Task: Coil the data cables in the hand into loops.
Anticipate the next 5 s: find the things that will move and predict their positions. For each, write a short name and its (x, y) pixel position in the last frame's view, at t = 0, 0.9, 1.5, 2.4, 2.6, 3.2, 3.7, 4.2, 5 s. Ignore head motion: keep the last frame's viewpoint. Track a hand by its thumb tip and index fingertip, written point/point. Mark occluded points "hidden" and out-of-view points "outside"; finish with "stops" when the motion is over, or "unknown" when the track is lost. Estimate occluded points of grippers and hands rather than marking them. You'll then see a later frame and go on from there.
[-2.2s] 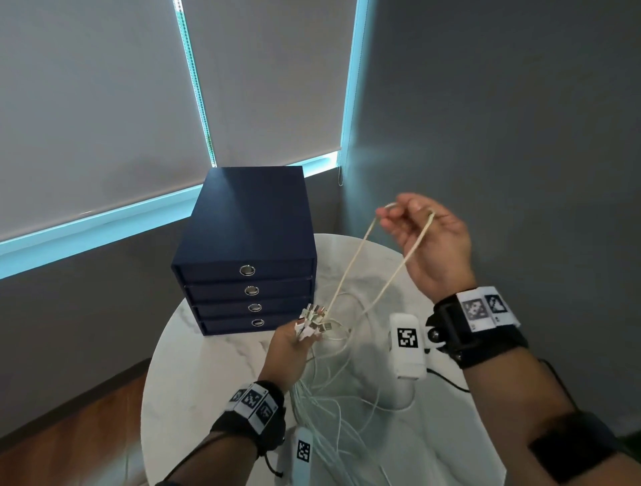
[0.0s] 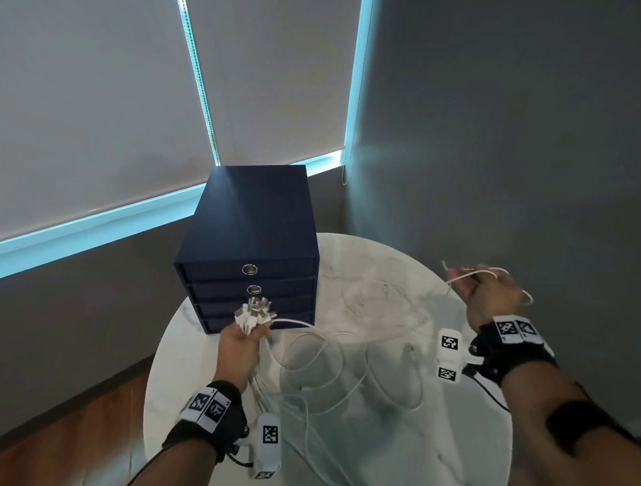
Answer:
bundle of white data cables: (285, 386) (346, 379) (327, 367) (319, 366) (318, 365) (308, 389) (314, 385) (316, 381) (294, 373)
left hand: (266, 328)/(269, 332) (355, 305)/(362, 319) (320, 282)/(330, 291) (310, 278)/(323, 283) (312, 278)/(326, 280) (315, 322)/(324, 325) (325, 319)/(333, 325) (299, 307)/(307, 327) (259, 295)/(262, 314)
right hand: (474, 276)/(480, 271) (411, 205)/(411, 201) (469, 181)/(466, 178) (338, 352)/(329, 341) (323, 344)/(324, 356) (423, 205)/(407, 212) (339, 307)/(336, 310) (324, 309)/(319, 320) (490, 332)/(491, 338)

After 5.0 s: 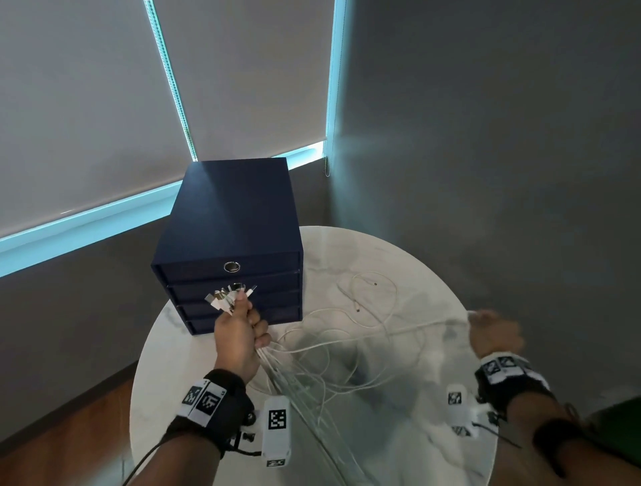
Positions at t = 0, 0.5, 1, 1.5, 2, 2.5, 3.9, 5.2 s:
bundle of white data cables: (282, 369) (321, 378) (321, 375) (287, 354) (317, 376) (306, 360) (297, 374) (304, 348)
left hand: (243, 292)/(246, 311) (319, 287)/(331, 307) (326, 302)/(328, 306) (257, 283)/(255, 278) (328, 300)/(335, 309) (291, 281)/(298, 288) (285, 288)/(289, 287) (255, 265)/(263, 280)
right hand: (474, 315)/(475, 321) (377, 284)/(374, 286) (338, 323)/(328, 288) (404, 375)/(402, 388) (366, 219)/(366, 234) (350, 279)/(360, 257) (500, 150)/(498, 171) (312, 379)/(331, 395)

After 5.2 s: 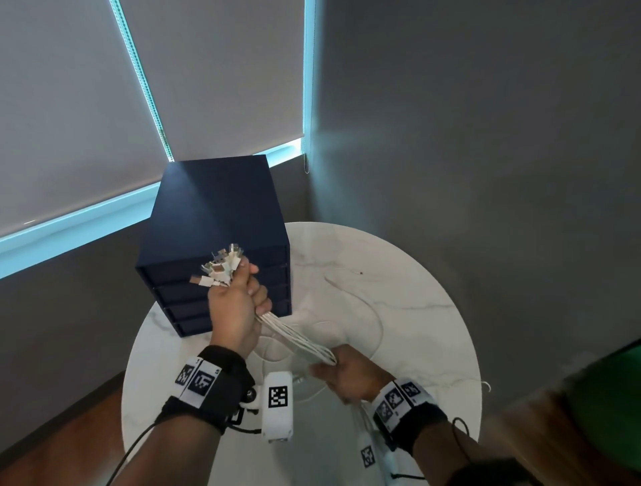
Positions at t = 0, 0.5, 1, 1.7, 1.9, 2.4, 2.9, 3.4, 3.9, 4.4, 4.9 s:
bundle of white data cables: (296, 338) (330, 353) (359, 331) (339, 353) (332, 357) (322, 365) (304, 343) (337, 319) (343, 406) (319, 420) (302, 423)
left hand: (243, 260)/(253, 274) (219, 254)/(231, 271) (265, 294)/(265, 315) (280, 302)/(278, 327) (294, 320)/(302, 333) (304, 310)/(308, 313) (268, 282)/(255, 298) (231, 278)/(224, 297) (275, 351)/(268, 363) (270, 360)/(267, 370) (269, 360)/(269, 375)
right hand: (306, 367)/(325, 381) (428, 425)/(441, 443) (476, 244)/(480, 258) (346, 298)/(348, 268) (280, 311)/(276, 274) (277, 309)/(258, 301) (306, 367)/(328, 367) (444, 310)/(456, 318) (441, 388)/(456, 373) (307, 376)/(306, 374) (296, 370)/(298, 375)

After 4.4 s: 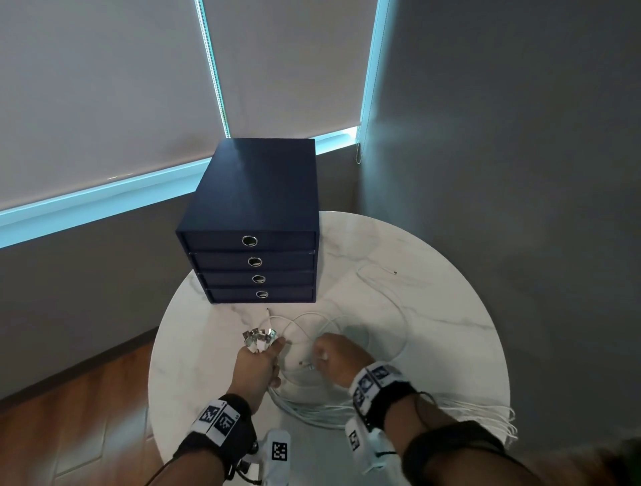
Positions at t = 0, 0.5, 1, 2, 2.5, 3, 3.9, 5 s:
bundle of white data cables: (320, 411) (303, 409) (312, 372) (308, 360) (317, 364) (324, 363) (325, 372) (327, 372)
left hand: (283, 341)/(278, 351) (283, 341)/(280, 356) (279, 298)/(286, 300) (286, 287)/(293, 290) (266, 274)/(273, 276) (265, 265)/(275, 267) (326, 296)/(330, 292) (317, 309)/(322, 322)
right hand: (317, 365)/(317, 363) (308, 357)/(308, 362) (349, 380)/(350, 378) (306, 327)/(304, 342) (411, 416)/(426, 421) (467, 423)/(467, 425) (321, 279)/(329, 280) (281, 294)/(277, 274)

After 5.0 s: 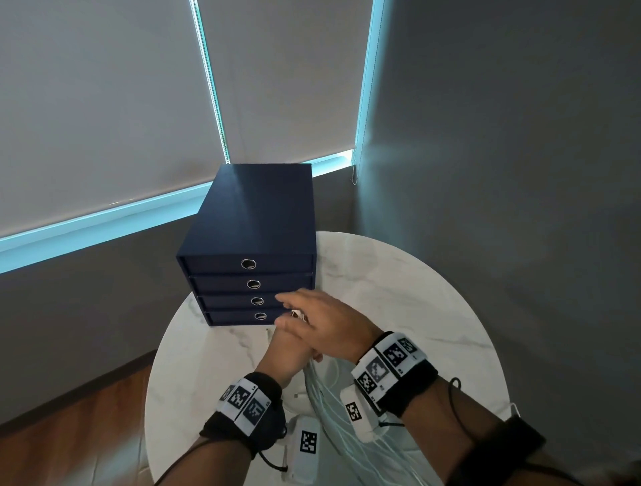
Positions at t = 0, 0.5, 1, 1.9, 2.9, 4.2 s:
bundle of white data cables: (325, 396) (322, 391) (339, 356) (353, 429) (308, 426) (331, 411)
left hand: (315, 332)/(321, 345) (316, 322)/(319, 322) (256, 268)/(249, 286) (289, 339)/(278, 350) (280, 353)/(275, 364) (258, 328)/(253, 345)
right hand: (280, 318)/(276, 297) (293, 304)/(305, 277) (419, 428)/(438, 440) (510, 473)/(521, 477) (310, 367)/(312, 366) (506, 316)/(509, 318)

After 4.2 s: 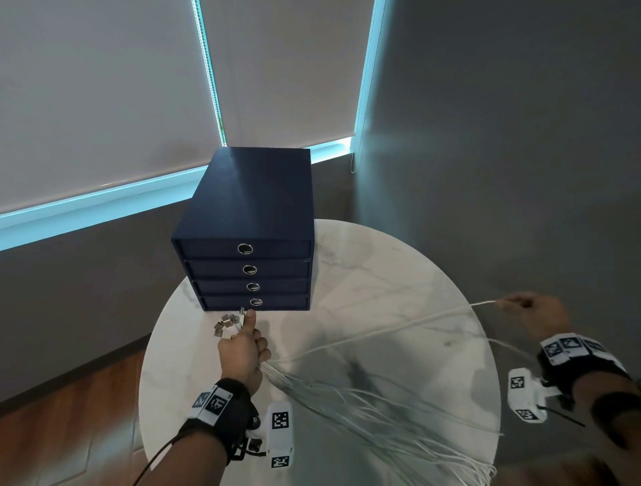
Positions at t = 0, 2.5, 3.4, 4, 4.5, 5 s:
bundle of white data cables: (325, 396) (346, 370) (334, 375) (311, 328) (313, 333) (332, 359)
left hand: (254, 314)/(249, 330) (302, 277)/(288, 289) (321, 314)/(328, 309) (319, 292)/(312, 299) (311, 293)/(294, 291) (357, 328)/(354, 345)
right hand: (501, 306)/(504, 307) (450, 390)/(477, 396) (293, 299)/(285, 283) (296, 347)/(305, 351) (312, 350)/(325, 363) (334, 380)/(342, 381)

